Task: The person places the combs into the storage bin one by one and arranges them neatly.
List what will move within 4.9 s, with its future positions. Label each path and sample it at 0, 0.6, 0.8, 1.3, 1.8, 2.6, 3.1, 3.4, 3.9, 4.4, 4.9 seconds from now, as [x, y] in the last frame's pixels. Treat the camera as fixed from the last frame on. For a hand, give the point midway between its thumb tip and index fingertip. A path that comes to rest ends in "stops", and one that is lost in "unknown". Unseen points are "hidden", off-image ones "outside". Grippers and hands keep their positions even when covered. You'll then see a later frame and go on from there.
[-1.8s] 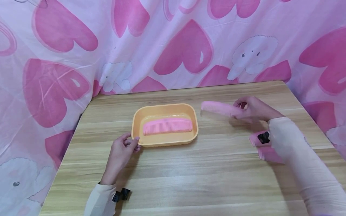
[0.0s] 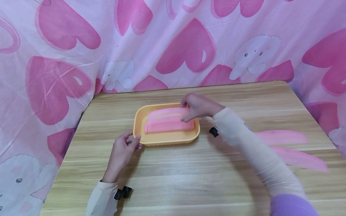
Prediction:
pink plastic comb: [171, 114] [169, 121] stops
pink plastic comb: [280, 137] [280, 137] [280, 137] [280, 137] [280, 137] [280, 137] [280, 137] [278, 137] [266, 131] [258, 129] [246, 126]
right hand: [183, 116] [178, 122] [178, 123] [177, 123] [195, 113] [259, 121] [284, 136] [286, 139] [275, 133] [269, 132] [256, 130]

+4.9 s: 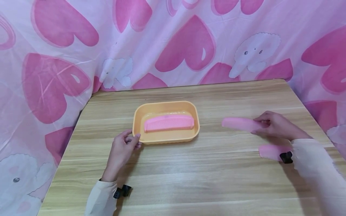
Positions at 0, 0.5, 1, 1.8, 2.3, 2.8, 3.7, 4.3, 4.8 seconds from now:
pink plastic comb: [246, 125] [238, 125] [234, 125] [224, 106] [200, 105] [176, 109] [169, 120] stops
right hand: [256, 128] [247, 130] [243, 128] [235, 110] [212, 108] [188, 111] [177, 120] [177, 120] [191, 115]

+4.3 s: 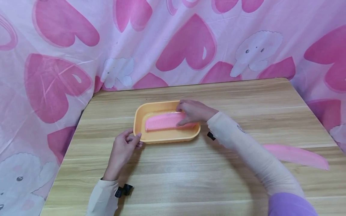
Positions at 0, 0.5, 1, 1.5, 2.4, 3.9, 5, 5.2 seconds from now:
pink plastic comb: [296, 155] [296, 155] [296, 155] [296, 155] [292, 154] [236, 127] [230, 127] [229, 122]
right hand: [178, 120] [192, 114] [222, 112] [266, 129] [294, 155] [240, 129] [239, 126] [240, 122]

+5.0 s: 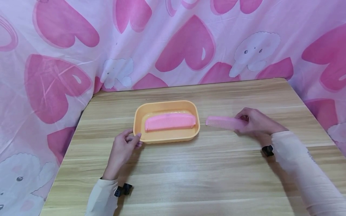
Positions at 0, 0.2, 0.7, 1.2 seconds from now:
pink plastic comb: [229, 124] [228, 119] [215, 106] [184, 105]
right hand: [238, 126] [239, 121] [226, 109] [197, 107]

